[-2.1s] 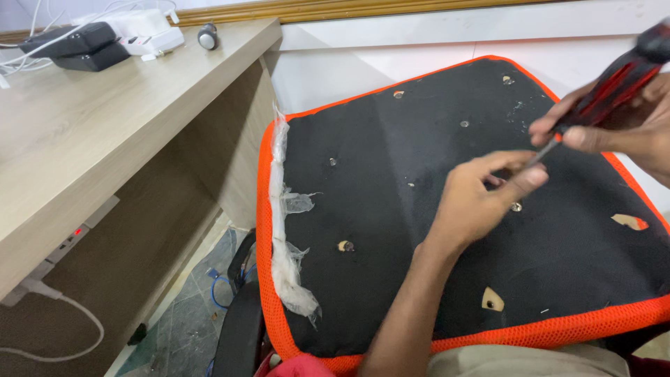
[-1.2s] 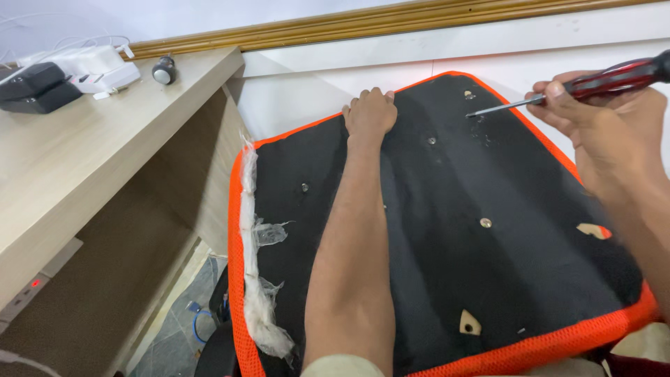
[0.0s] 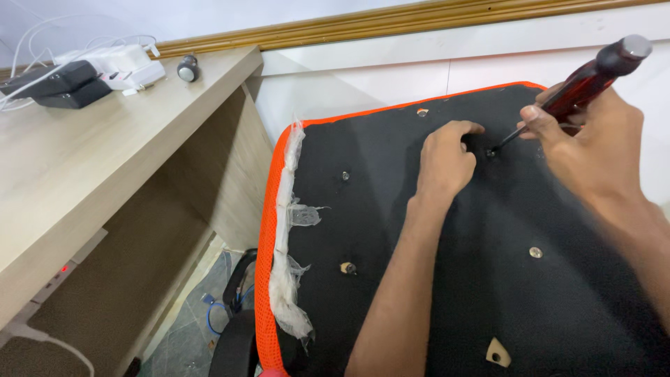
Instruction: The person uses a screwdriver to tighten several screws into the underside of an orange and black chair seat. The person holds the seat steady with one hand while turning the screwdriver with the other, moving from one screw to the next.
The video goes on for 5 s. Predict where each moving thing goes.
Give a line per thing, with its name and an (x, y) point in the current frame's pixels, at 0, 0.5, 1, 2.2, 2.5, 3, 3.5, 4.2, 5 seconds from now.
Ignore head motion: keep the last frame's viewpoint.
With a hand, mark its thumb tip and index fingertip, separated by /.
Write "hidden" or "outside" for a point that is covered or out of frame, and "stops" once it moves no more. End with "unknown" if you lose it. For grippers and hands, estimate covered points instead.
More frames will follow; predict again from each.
red and black screwdriver: (565, 98) (542, 83) (536, 73) (551, 71) (537, 72) (537, 75) (551, 78) (536, 79) (534, 73)
left hand: (460, 146)/(480, 128) (498, 139)/(502, 123) (487, 133)/(504, 119) (512, 126)/(509, 119) (503, 126)/(502, 120) (509, 127)/(506, 119) (508, 129)/(505, 124) (504, 130)/(503, 124) (507, 125)/(509, 121)
right hand: (528, 111)/(545, 108) (498, 106)/(532, 104) (505, 88)/(531, 83) (519, 112)/(515, 110) (509, 115)/(512, 108) (517, 120)/(515, 112) (511, 118)/(517, 108) (510, 123)/(523, 113) (514, 115)/(514, 114)

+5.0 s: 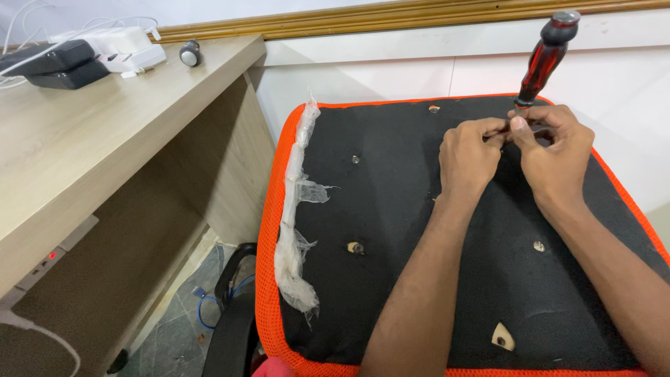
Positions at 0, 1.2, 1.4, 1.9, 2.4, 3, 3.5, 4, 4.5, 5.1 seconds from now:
red and black screwdriver: (535, 80) (540, 80) (528, 83) (541, 80) (535, 82) (553, 84) (543, 78) (551, 81) (541, 78) (579, 83)
right hand: (513, 120)/(514, 119) (509, 123)/(521, 113) (507, 125)/(514, 119) (507, 124)/(514, 116) (511, 123)/(514, 116) (512, 119)/(523, 115) (515, 119)/(517, 113) (515, 120)/(526, 114) (516, 122)/(514, 119) (530, 118)/(530, 115)

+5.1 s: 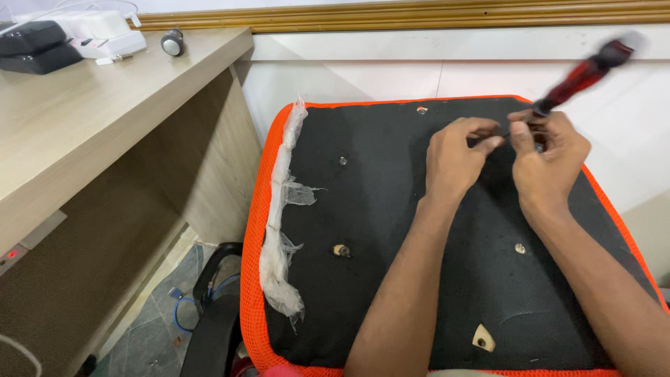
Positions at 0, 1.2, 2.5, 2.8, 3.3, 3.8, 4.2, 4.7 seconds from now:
red and black screwdriver: (562, 92) (589, 105) (590, 47) (597, 33) (617, 27) (637, 29) (560, 72) (531, 52)
orange and black chair seat: (444, 220) (444, 220) (501, 223) (505, 215) (514, 203) (521, 190) (491, 212) (502, 223)
left hand: (494, 139)/(491, 125) (455, 134)/(466, 126) (491, 97)/(497, 82) (492, 88)/(505, 73) (506, 76)/(519, 60) (507, 68)/(522, 48) (470, 103)/(480, 85) (470, 114)/(480, 104)
right hand: (515, 124)/(515, 121) (526, 126)/(525, 126) (531, 70)/(534, 72) (539, 60)/(543, 63) (554, 56)/(561, 58) (565, 52)/(563, 55) (509, 90)/(508, 88) (499, 86)/(500, 89)

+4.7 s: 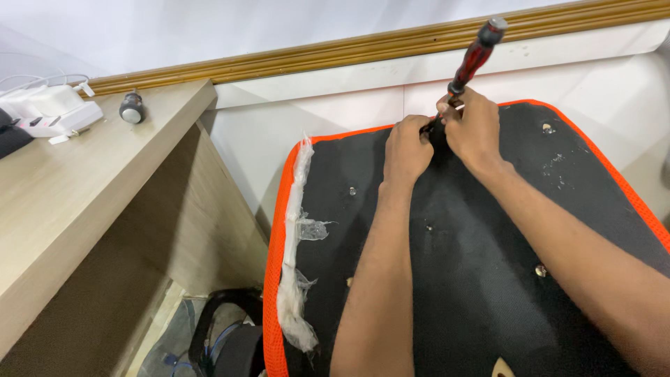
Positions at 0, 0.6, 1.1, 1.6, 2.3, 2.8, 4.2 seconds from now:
red and black screwdriver: (465, 71) (437, 88) (477, 84) (474, 83) (456, 73) (457, 75) (448, 78)
left hand: (423, 133)/(430, 121) (437, 130)/(445, 123) (450, 123)/(453, 110) (464, 110)/(459, 94) (448, 100)/(446, 96) (441, 115)/(444, 108) (431, 116)/(436, 116)
right hand: (443, 105)/(445, 108) (443, 112)/(449, 109) (464, 115)/(461, 111) (468, 117)/(461, 113) (466, 76)/(469, 64) (462, 64)/(460, 62) (437, 105)/(446, 102)

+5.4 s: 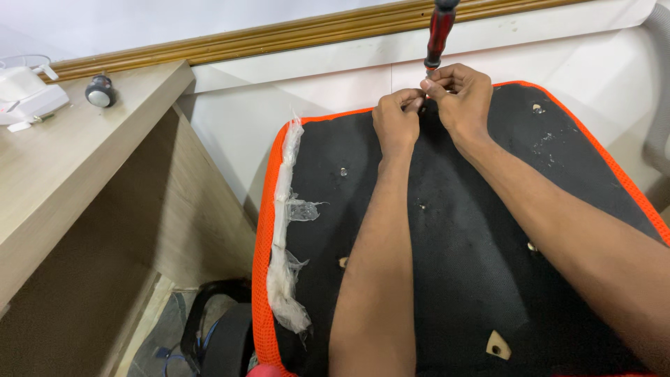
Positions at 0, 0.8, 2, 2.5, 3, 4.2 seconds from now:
red and black screwdriver: (435, 50) (422, 42) (441, 52) (439, 51) (449, 53) (447, 48)
left hand: (419, 99)/(421, 92) (414, 90)/(401, 95) (423, 100)/(424, 101) (425, 102)/(424, 101) (427, 102)/(423, 106) (419, 100)/(414, 101)

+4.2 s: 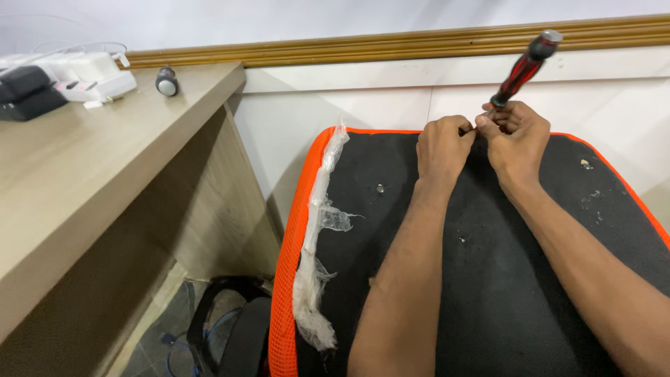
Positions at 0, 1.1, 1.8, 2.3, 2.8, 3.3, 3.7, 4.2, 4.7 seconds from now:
red and black screwdriver: (513, 84) (506, 80) (498, 80) (509, 86) (506, 87) (504, 86) (487, 84) (495, 81) (513, 86)
left hand: (474, 129)/(469, 130) (482, 129)/(477, 132) (474, 130)/(472, 129) (478, 134)/(472, 132) (474, 134)/(470, 135) (476, 130)/(474, 130) (474, 130)/(469, 131) (474, 126)/(474, 116) (473, 128)/(478, 122)

